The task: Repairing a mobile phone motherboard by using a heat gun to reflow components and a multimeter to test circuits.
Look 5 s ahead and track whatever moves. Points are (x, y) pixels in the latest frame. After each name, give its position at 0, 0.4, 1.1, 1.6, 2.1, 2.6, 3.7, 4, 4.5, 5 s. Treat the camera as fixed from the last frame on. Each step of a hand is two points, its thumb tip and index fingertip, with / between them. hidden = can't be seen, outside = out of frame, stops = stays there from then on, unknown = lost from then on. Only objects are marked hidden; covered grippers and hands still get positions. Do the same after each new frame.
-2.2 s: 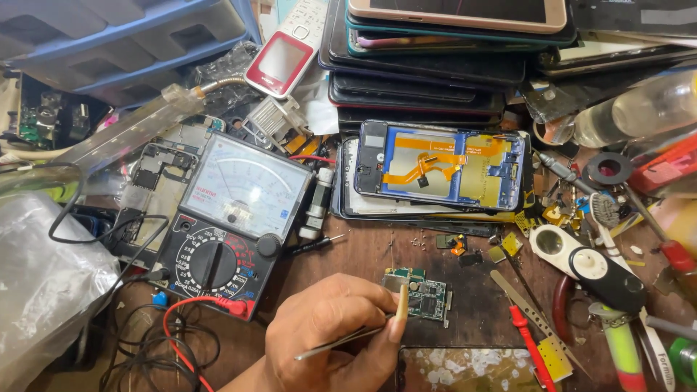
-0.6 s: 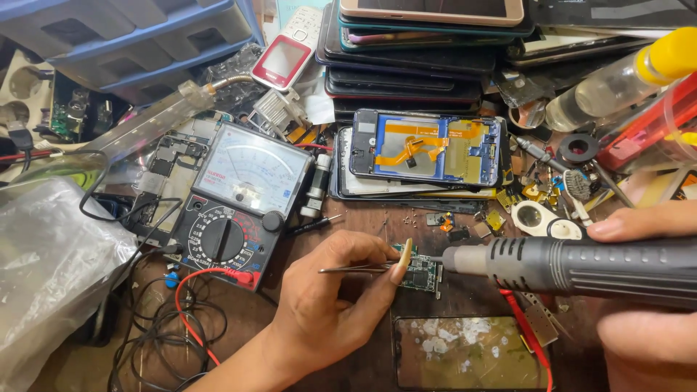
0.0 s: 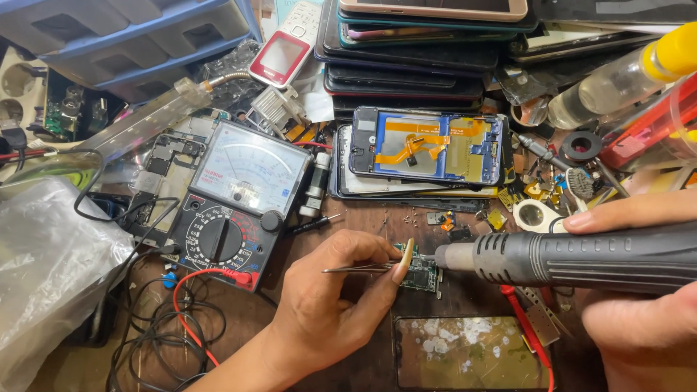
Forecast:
right hand: outside/(581, 238) outside/(579, 242) (695, 235)/(595, 265) (674, 232)/(582, 242) (685, 243)/(581, 243) (620, 251)/(585, 243) (688, 239)/(583, 246) (685, 232)/(585, 245) (689, 248)/(584, 247) (688, 245)/(584, 244)

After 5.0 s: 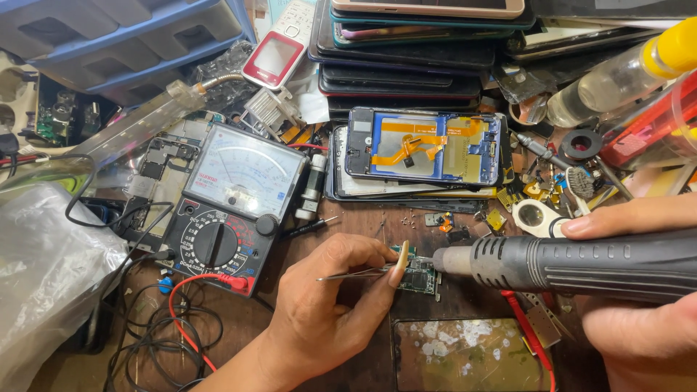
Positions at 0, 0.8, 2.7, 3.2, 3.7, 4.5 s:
gray and black heat gun: (570, 266) (569, 265) (620, 263) (581, 264) (571, 264) (570, 265)
metal tweezers: (356, 274) (358, 275) (336, 265) (350, 270) (357, 270) (358, 268)
left hand: (393, 272)/(385, 258) (395, 273)/(386, 257) (381, 261)/(369, 249) (386, 270)/(375, 254) (392, 272)/(381, 260) (393, 272)/(382, 260)
right hand: (691, 247)/(584, 246) (663, 236)/(587, 250) (678, 231)/(670, 257) (577, 264)/(608, 361) (674, 217)/(610, 254) (690, 230)/(587, 249)

